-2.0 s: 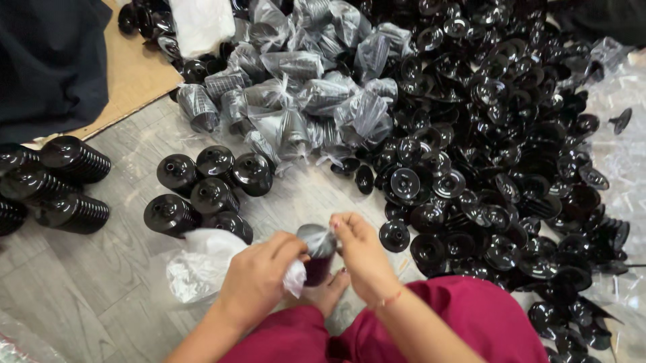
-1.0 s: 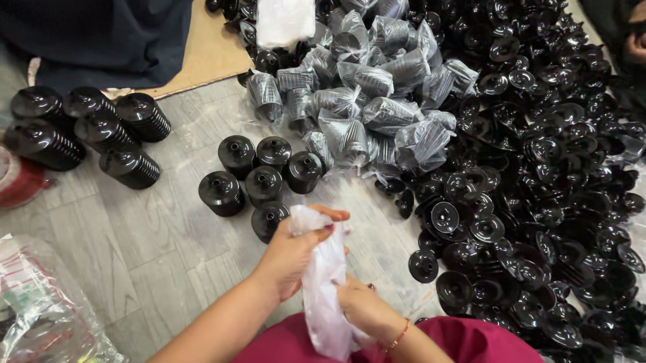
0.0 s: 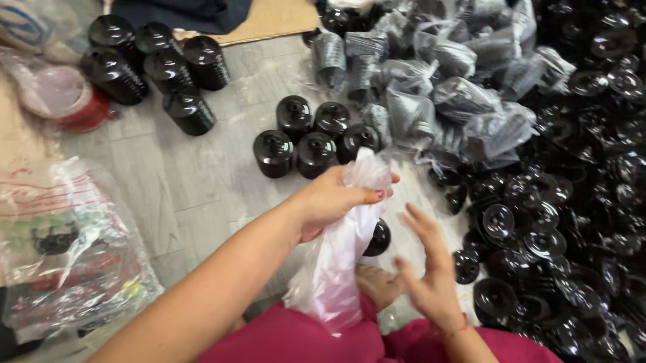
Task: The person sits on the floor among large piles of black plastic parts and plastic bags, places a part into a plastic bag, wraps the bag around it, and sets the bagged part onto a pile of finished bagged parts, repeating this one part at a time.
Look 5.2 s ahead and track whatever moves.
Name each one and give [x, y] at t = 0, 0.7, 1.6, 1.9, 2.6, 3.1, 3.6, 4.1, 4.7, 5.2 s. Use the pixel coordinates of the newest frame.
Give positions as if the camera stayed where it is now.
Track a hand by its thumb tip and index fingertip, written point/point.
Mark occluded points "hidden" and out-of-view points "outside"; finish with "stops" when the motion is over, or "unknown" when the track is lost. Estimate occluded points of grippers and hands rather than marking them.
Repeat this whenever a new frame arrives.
stack of black plastic parts: [376, 238] [376, 238] [376, 238] [376, 238] [376, 238] [362, 257] [383, 267] [401, 257] [409, 270] [447, 332]
bunch of translucent white plastic bags: [338, 247] [394, 252] [355, 266] [351, 274] [313, 289] [313, 286] [372, 231] [277, 220] [282, 248] [336, 280]
clear plastic bag: hidden hidden [404, 245] [400, 258] [405, 266] [363, 268] [386, 263] [397, 253] [402, 263] [425, 312]
left hand: [378, 197]/[396, 180] [411, 214]/[410, 205] [387, 210]/[385, 201] [379, 206]/[387, 210] [356, 229]/[352, 230] [348, 231]/[341, 228] [379, 252]/[380, 244] [366, 236]/[384, 220] [386, 249]/[380, 233] [386, 252]/[394, 252]
right hand: [395, 259]/[399, 215] [435, 222]/[434, 213] [432, 227]/[430, 224] [436, 220]/[415, 217] [394, 234]/[393, 230] [381, 237]/[374, 238] [402, 265]/[395, 264] [414, 265]/[419, 263] [427, 272]/[428, 262] [469, 288]/[458, 289]

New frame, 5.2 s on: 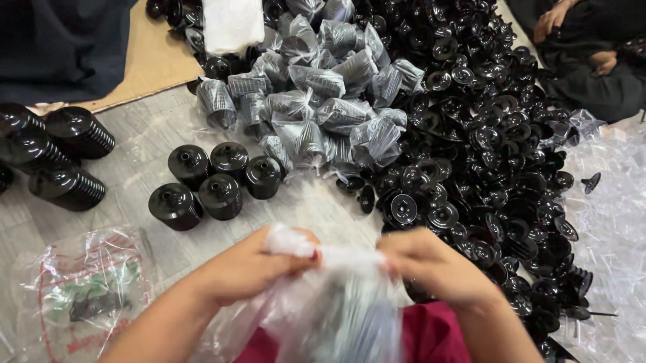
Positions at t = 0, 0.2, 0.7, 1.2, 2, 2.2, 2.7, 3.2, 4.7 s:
stack of black plastic parts: [351, 318] [323, 267] [317, 286] [321, 290] [303, 271] [309, 269] [313, 272] hidden [320, 273]
bunch of translucent white plastic bags: [264, 308] [206, 285] [267, 314] [287, 304] [291, 321] [295, 318] [290, 316] [270, 307] [218, 271]
clear plastic bag: [351, 308] [324, 264] [317, 283] [321, 285] [309, 271] [313, 268] [313, 271] [305, 277] [317, 272]
left hand: [307, 264]/[315, 261] [295, 270]/[296, 260] [301, 266]/[315, 278] [314, 279]/[320, 257] [318, 290]/[328, 282] [320, 297]/[326, 286] [299, 299]/[319, 291] [295, 272]/[300, 274] [292, 294]/[300, 281]
right hand: [380, 271]/[372, 276] [343, 251]/[343, 252] [330, 275]/[330, 272] [321, 287]/[320, 265] [337, 294]/[333, 290] [328, 288]/[327, 280] [333, 282]/[318, 264] [313, 277]/[312, 274] [329, 267]/[333, 271]

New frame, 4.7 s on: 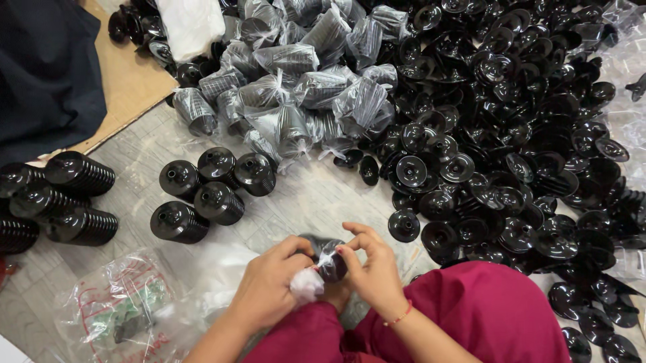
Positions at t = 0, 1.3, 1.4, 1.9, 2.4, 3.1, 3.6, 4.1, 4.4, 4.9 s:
stack of black plastic parts: [328, 259] [323, 275] [322, 274] [316, 267] [325, 272] [309, 267] [331, 255] [327, 44] [360, 59] [360, 59]
bunch of translucent white plastic bags: [227, 277] [292, 302] [291, 304] [281, 301] [285, 300] [238, 259] [241, 257] [181, 240] outside [158, 303]
clear plastic bag: [328, 257] [323, 272] [322, 271] [315, 265] [320, 270] [314, 263] [329, 249] [327, 44] [360, 59] [360, 59]
left hand: [306, 285]/[310, 270] [304, 290]/[315, 284] [305, 290]/[314, 285] [303, 269]/[307, 264] [311, 275]/[311, 266] [310, 275]/[311, 267] [311, 268]/[309, 254] [238, 220]/[244, 178] [217, 255]/[226, 220] [260, 256]/[246, 244]
right hand: [341, 250]/[346, 252] [323, 276]/[307, 263] [323, 277]/[310, 267] [322, 277]/[319, 271] [318, 278]/[317, 273] [328, 271]/[322, 262] [338, 230]/[340, 232] [365, 190]/[369, 175] [373, 278]/[370, 262] [287, 235]/[281, 201]

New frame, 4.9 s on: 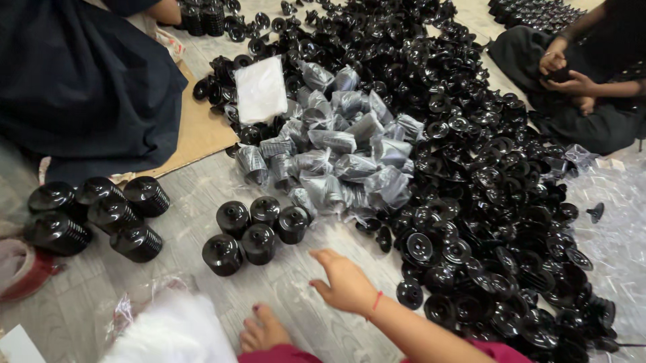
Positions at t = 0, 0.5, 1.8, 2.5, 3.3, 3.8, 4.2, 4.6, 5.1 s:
stack of black plastic parts: [293, 224] [304, 251] [349, 250] [349, 250] [331, 278] [332, 283] [356, 322] [339, 289] [336, 300]
bunch of translucent white plastic bags: [172, 331] [223, 338] [338, 323] [355, 334] [307, 337] [309, 318] [307, 317] [243, 324] [295, 327]
clear plastic bag: hidden hidden [344, 298] [363, 288] [338, 289] [332, 286] [354, 317] [339, 287] [335, 296]
left hand: [275, 302]/[262, 288] [281, 313]/[274, 306] [327, 284]/[319, 269] [320, 282]/[329, 299] [311, 267]/[306, 267] [313, 259]/[312, 266] [336, 299]/[335, 298] [309, 301]/[320, 274] [320, 286]/[315, 275]
right hand: [312, 283]/[312, 252] [322, 256]/[309, 242] [353, 278]/[346, 273] [384, 253]/[378, 266] [342, 263]/[339, 264] [354, 259]/[341, 259] [361, 297]/[353, 304] [351, 284]/[352, 281] [346, 290]/[349, 283]

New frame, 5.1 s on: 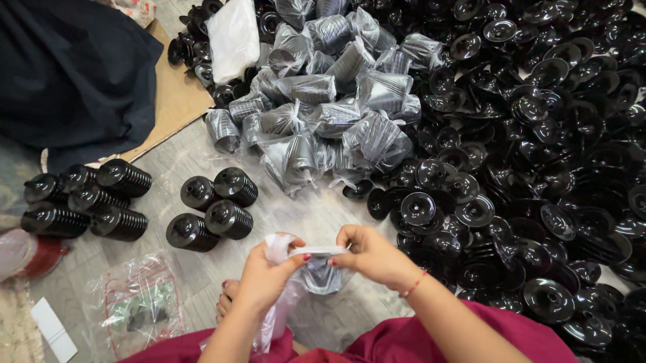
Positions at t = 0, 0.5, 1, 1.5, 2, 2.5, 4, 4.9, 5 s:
stack of black plastic parts: [322, 274] [327, 297] [337, 279] [328, 267] [329, 274] [327, 286] [330, 267] [339, 279] [337, 274]
bunch of translucent white plastic bags: [278, 302] [262, 310] [280, 321] [297, 315] [270, 324] [289, 313] [232, 296] [236, 286] [236, 285]
clear plastic bag: [322, 269] [327, 292] [337, 276] [328, 265] [329, 272] [325, 279] [328, 263] [339, 276] [336, 270]
left hand: [305, 259]/[302, 246] [303, 267]/[306, 268] [326, 263]/[333, 256] [321, 264]/[325, 255] [316, 272]/[327, 258] [312, 257]/[313, 255] [311, 259]/[309, 253] [317, 260]/[314, 260] [318, 262]/[316, 260]
right hand: [332, 263]/[337, 256] [352, 271]/[346, 271] [339, 246]/[339, 246] [336, 259]/[333, 255] [332, 257]/[325, 248] [328, 254]/[327, 250] [334, 263]/[326, 261] [327, 251]/[318, 252] [329, 241]/[322, 245]

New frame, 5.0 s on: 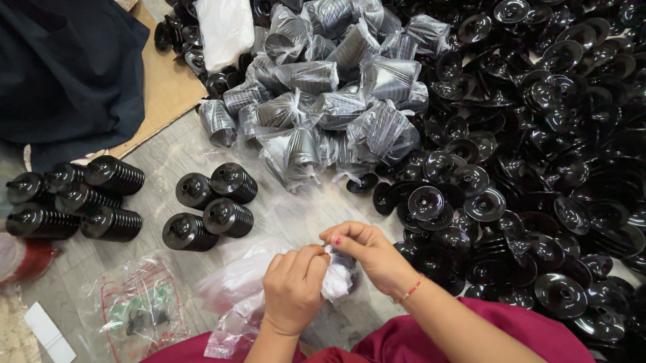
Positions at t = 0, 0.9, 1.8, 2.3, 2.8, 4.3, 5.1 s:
stack of black plastic parts: [344, 272] [340, 260] [334, 249] [333, 267] [328, 287] [323, 292] [334, 282]
bunch of translucent white plastic bags: [240, 287] [239, 289] [232, 285] [299, 305] [289, 318] [285, 315] [289, 318]
clear plastic bag: [343, 268] [339, 257] [335, 246] [333, 263] [328, 283] [321, 287] [332, 279]
left hand: [325, 261]/[323, 259] [325, 265]/[325, 258] [320, 264]/[327, 244] [321, 251]/[329, 243] [325, 264]/[325, 258] [313, 259]/[315, 256] [318, 262]/[314, 258]
right hand: [334, 237]/[327, 241] [341, 244]/[330, 235] [342, 227]/[347, 230] [333, 230]/[333, 231] [327, 259]/[330, 259] [325, 261]/[324, 256] [328, 276]/[322, 260]

